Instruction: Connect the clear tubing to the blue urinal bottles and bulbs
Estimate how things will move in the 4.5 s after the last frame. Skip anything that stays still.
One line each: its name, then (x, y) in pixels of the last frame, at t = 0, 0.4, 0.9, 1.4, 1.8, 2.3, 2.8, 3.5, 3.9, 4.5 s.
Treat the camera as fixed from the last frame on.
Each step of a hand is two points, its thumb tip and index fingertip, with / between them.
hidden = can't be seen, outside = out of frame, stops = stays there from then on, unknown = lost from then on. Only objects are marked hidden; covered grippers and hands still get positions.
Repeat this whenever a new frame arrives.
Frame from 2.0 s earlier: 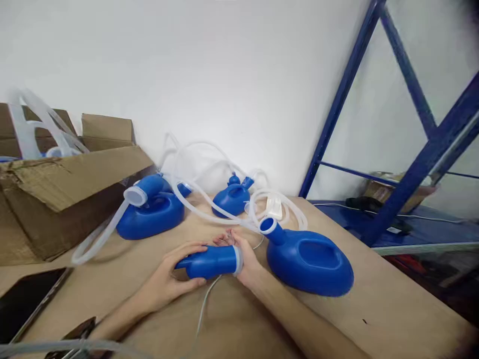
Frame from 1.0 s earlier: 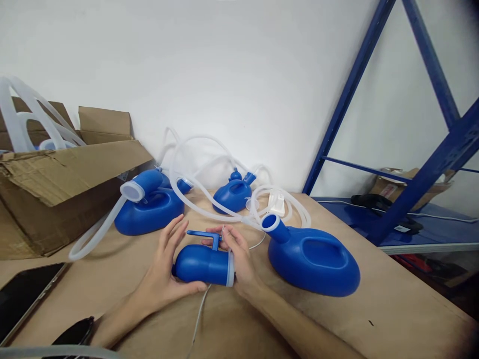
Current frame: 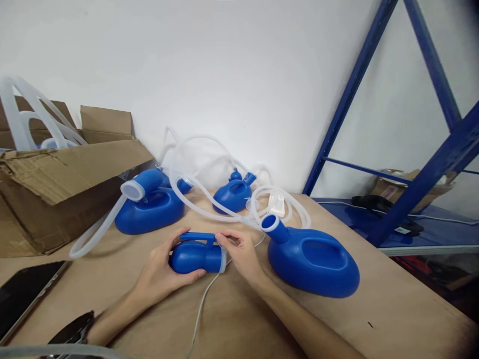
blue bulb with hook handle and white rim: (198, 258) (197, 256) (185, 239) (186, 240) (187, 235) (196, 240) (178, 202) (165, 204) (164, 206) (171, 209)
clear corrugated tubing: (280, 202) (280, 202) (280, 202) (280, 202) (280, 202) (280, 203) (261, 193) (258, 200) (257, 201) (281, 198)
left hand: (201, 268)/(184, 227) (205, 263)/(187, 227) (191, 236)/(173, 219) (187, 233)/(174, 219) (192, 243)/(183, 221) (205, 239)/(206, 213) (166, 196)/(166, 190) (145, 199)/(146, 194) (144, 200)/(145, 195) (160, 198)/(151, 190)
right hand: (215, 233)/(214, 237) (210, 238)/(214, 234) (230, 232)/(225, 213) unknown

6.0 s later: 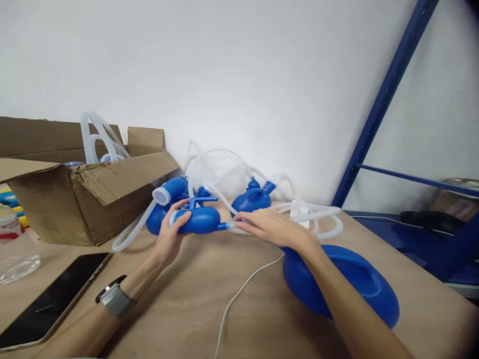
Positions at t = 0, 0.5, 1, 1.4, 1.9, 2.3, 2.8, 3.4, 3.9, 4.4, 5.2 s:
blue bulb with hook handle and white rim: (198, 220) (196, 221) (195, 218) (195, 216) (190, 211) (190, 212) (189, 212) (194, 215) (197, 217) (196, 212) (194, 204)
clear corrugated tubing: (307, 215) (305, 216) (304, 222) (299, 205) (281, 189) (276, 185) (274, 185) (288, 193) (289, 195) (289, 193) (278, 183)
right hand: (236, 225)/(237, 227) (234, 229)/(238, 232) (236, 239)/(236, 241) (233, 221)/(234, 206) (270, 196)/(262, 194) (265, 190)/(258, 194) (265, 192)/(261, 200) (242, 211)/(244, 223) (231, 220)/(235, 232) (231, 220)/(233, 232) (239, 211)/(237, 207)

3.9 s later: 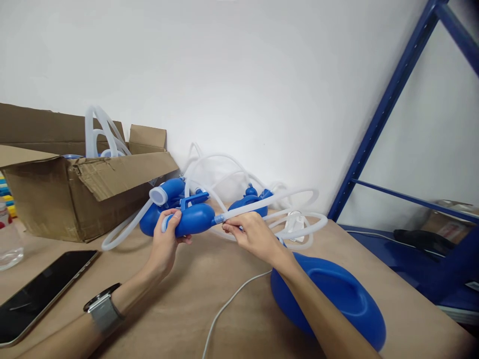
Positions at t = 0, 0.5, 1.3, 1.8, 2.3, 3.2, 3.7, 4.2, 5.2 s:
blue bulb with hook handle and white rim: (192, 219) (192, 214) (190, 206) (211, 187) (223, 176) (217, 179) (228, 179) stops
clear corrugated tubing: (286, 204) (286, 202) (276, 192) (305, 223) (313, 227) (312, 223) stops
left hand: (180, 211)/(179, 212) (183, 206)/(181, 207) (183, 199)/(180, 198) (202, 207)/(217, 203) (255, 194)/(253, 203) (254, 200)/(250, 215) (250, 200)/(249, 212) (245, 201)/(244, 208) (251, 196)/(251, 207)
right hand: (227, 225)/(230, 237) (226, 225)/(228, 237) (235, 216)/(234, 213) (249, 207)/(251, 210) (260, 198)/(260, 198) (259, 198)/(254, 191) (252, 202)/(254, 199) (252, 201)/(251, 194) (256, 199)/(255, 192)

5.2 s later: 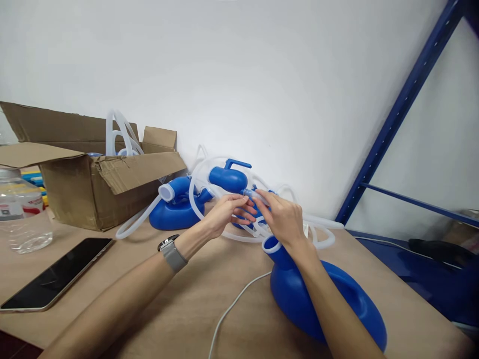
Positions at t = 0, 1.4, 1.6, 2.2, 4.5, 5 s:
blue bulb with hook handle and white rim: (228, 179) (225, 171) (216, 164) (195, 177) (184, 231) (184, 231)
clear corrugated tubing: (308, 223) (308, 221) (279, 204) (276, 217) (260, 190) (258, 202)
left hand: (252, 194)/(253, 206) (249, 188)/(251, 200) (240, 181)/(241, 190) (218, 177)/(219, 186) (273, 203)/(261, 210) (269, 202)/(263, 210)
right hand: (257, 198)/(256, 191) (258, 199)/(254, 189) (268, 200)/(262, 193) (288, 220)/(293, 233) (278, 203)/(272, 200) (298, 256)/(299, 221)

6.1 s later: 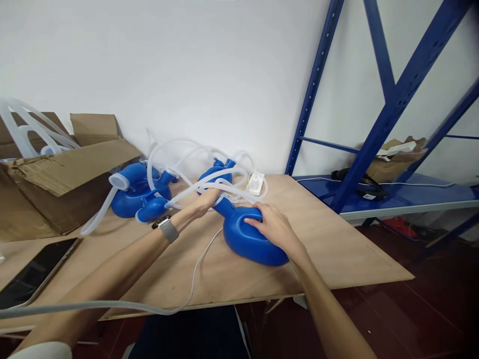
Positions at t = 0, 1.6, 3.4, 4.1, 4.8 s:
clear corrugated tubing: (221, 182) (200, 223) hidden hidden hidden
left hand: (227, 182)/(229, 190) (216, 187)/(220, 185) (230, 210)/(218, 206) (233, 204)/(226, 194) (232, 202)/(222, 195)
right hand: (246, 217)/(250, 209) (229, 201)/(239, 209) (230, 207)/(232, 210) (229, 212)/(232, 209) (231, 207)/(232, 211)

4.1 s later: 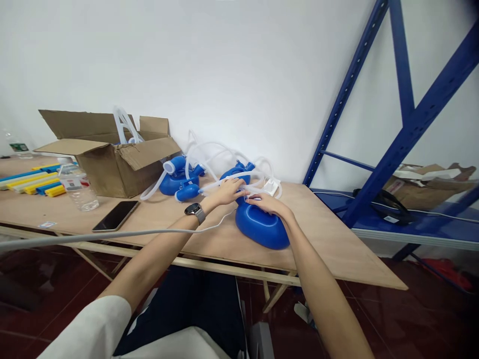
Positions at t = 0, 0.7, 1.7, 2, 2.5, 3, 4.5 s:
blue bulb with hook handle and white rim: (187, 192) (187, 192) (187, 192) (187, 192) (185, 194) (175, 193) (264, 169)
clear corrugated tubing: (239, 177) (243, 178) (241, 182) (241, 181) (216, 186) (216, 186) (276, 187)
blue urinal bottle with open neck: (262, 222) (262, 222) (260, 222) (259, 222) (258, 224) (259, 225) (273, 212)
left hand: (249, 193)/(244, 187) (248, 192)/(241, 188) (250, 192)/(241, 185) (247, 194)/(242, 182) (199, 195)/(199, 183) (186, 201)/(187, 185) (243, 208)/(255, 202)

